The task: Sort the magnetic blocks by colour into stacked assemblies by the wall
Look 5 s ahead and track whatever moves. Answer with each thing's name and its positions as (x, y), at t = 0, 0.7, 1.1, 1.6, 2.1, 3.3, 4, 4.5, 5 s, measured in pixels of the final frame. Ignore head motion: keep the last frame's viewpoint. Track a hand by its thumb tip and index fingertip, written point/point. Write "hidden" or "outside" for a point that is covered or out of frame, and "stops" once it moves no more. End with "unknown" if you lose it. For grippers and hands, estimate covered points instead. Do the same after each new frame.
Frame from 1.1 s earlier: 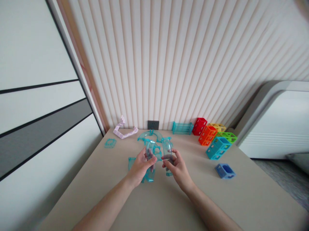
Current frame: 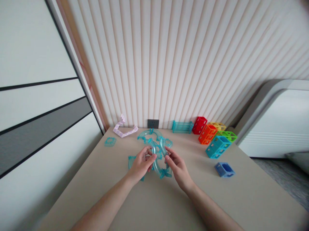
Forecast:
clear teal S-shaped tube half: (155, 159) (146, 155) (151, 165) (152, 169) (155, 160) (157, 161) (152, 147) (153, 148) (158, 146)
clear teal S-shaped tube half: (164, 155) (167, 152) (159, 165) (159, 169) (159, 158) (160, 159) (153, 144) (154, 146) (159, 143)
left hand: (157, 153)/(155, 150) (149, 146)/(150, 153) (155, 151)/(156, 159) (158, 155)/(159, 159) (157, 155)/(155, 152) (159, 158)/(158, 154) (151, 148)/(150, 147) (142, 142)/(141, 137) (142, 144)/(139, 138)
right hand: (166, 155)/(163, 147) (166, 156)/(165, 147) (168, 161)/(160, 160) (167, 163)/(158, 161) (161, 162)/(159, 152) (164, 161)/(161, 154) (163, 160)/(164, 146) (165, 157)/(167, 143) (165, 156)/(168, 147)

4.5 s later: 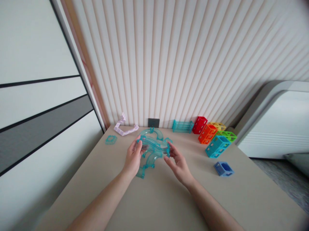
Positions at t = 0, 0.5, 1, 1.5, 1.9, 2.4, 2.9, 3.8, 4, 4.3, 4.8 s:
clear teal S-shaped tube half: (154, 146) (159, 144) (184, 137) (189, 141) (189, 140) (192, 139) (195, 139) (196, 142) stops
clear teal S-shaped tube half: (155, 144) (160, 141) (186, 136) (190, 140) (190, 139) (193, 138) (196, 138) (197, 141) stops
left hand: (143, 140)/(142, 135) (143, 142)/(140, 136) (148, 145)/(147, 147) (149, 147)/(148, 147) (150, 147)/(148, 148) (151, 148)/(150, 149) (152, 148)/(151, 150) (149, 152)/(152, 149) (150, 154)/(153, 150) stops
right hand: (165, 156)/(168, 141) (165, 155)/(169, 145) (183, 144)/(191, 141) (188, 149)/(196, 143) (190, 149)/(191, 144) (190, 148)/(190, 142) (193, 149)/(192, 148) (166, 150)/(164, 146) (159, 149)/(157, 144) (157, 150)/(155, 141) (155, 147)/(154, 143)

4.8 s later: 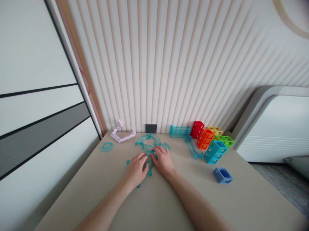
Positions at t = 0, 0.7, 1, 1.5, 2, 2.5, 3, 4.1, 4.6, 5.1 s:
clear teal curved tube half: (149, 148) (157, 148) (161, 148) (161, 148) (162, 148) (162, 149) (161, 150) (156, 154) (155, 154) (153, 153)
left hand: (146, 163)/(150, 159) (142, 162)/(143, 157) (143, 162)/(144, 156) (143, 161)/(142, 158) (143, 156)/(143, 149) (144, 155)/(144, 148) (145, 155)/(146, 151) (147, 156)/(144, 145) (147, 155)/(142, 145) (145, 154)/(140, 145)
right hand: (152, 153)/(151, 150) (164, 151)/(162, 150) (167, 149)/(164, 147) (167, 147)/(164, 147) (170, 146)/(166, 147) (168, 147)/(166, 146) (168, 148)/(166, 149) (159, 161)/(157, 153) (158, 161)/(159, 147) (156, 161)/(157, 147)

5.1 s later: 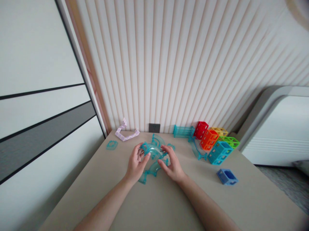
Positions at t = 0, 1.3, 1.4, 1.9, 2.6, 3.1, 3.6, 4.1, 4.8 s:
clear teal curved tube half: (155, 167) (155, 167) (155, 167) (155, 167) (155, 167) (155, 167) (158, 166) (157, 165) (167, 151)
right hand: (159, 160)/(161, 146) (161, 153)/(164, 144) (161, 153)/(164, 144) (162, 154)/(165, 145) (162, 154)/(164, 145) (161, 153)/(164, 142) (160, 167)/(158, 157) (161, 166)/(156, 159) (168, 153)/(168, 147)

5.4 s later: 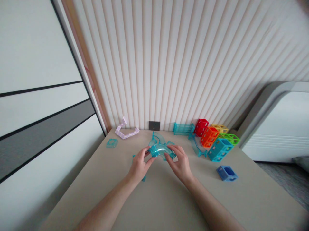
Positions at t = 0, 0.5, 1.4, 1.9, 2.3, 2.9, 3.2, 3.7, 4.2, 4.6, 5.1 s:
clear teal curved tube half: (163, 150) (162, 150) (160, 146) (160, 145) (160, 145) (159, 145) stops
left hand: (155, 157)/(152, 149) (155, 157)/(151, 149) (152, 152)/(148, 147) (153, 152)/(149, 147) (153, 152)/(149, 147) (152, 152)/(148, 146) (152, 152)/(148, 146) (152, 152)/(149, 146) (152, 152)/(148, 146) (151, 151)/(145, 142) (150, 150)/(146, 144)
right hand: (166, 153)/(166, 147) (165, 153)/(165, 147) (164, 152)/(170, 142) (165, 151)/(165, 149) (165, 151)/(165, 148) (162, 153)/(164, 151) (161, 153)/(163, 150) (162, 152)/(166, 145) (162, 152)/(165, 147) stops

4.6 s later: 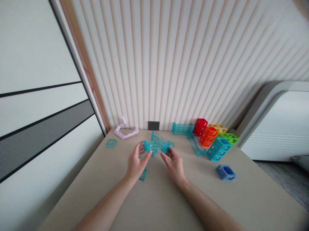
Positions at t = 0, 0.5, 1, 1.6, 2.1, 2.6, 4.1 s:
clear teal curved tube half: (156, 146) (156, 146) (155, 146) (158, 146) (173, 137) (178, 133) (178, 134)
clear teal curved tube half: (157, 144) (156, 145) (156, 145) (158, 144) (173, 134) (179, 130) (178, 132)
left hand: (150, 151)/(145, 142) (150, 150)/(145, 144) (149, 150)/(145, 144) (153, 153)/(146, 142) (153, 157)/(154, 149) (162, 151)/(162, 144) (171, 139)/(170, 134)
right hand: (161, 152)/(163, 148) (160, 153)/(163, 148) (160, 153)/(163, 148) (162, 151)/(164, 147) (176, 142)/(178, 138) (180, 138)/(182, 137) (182, 138)/(183, 136)

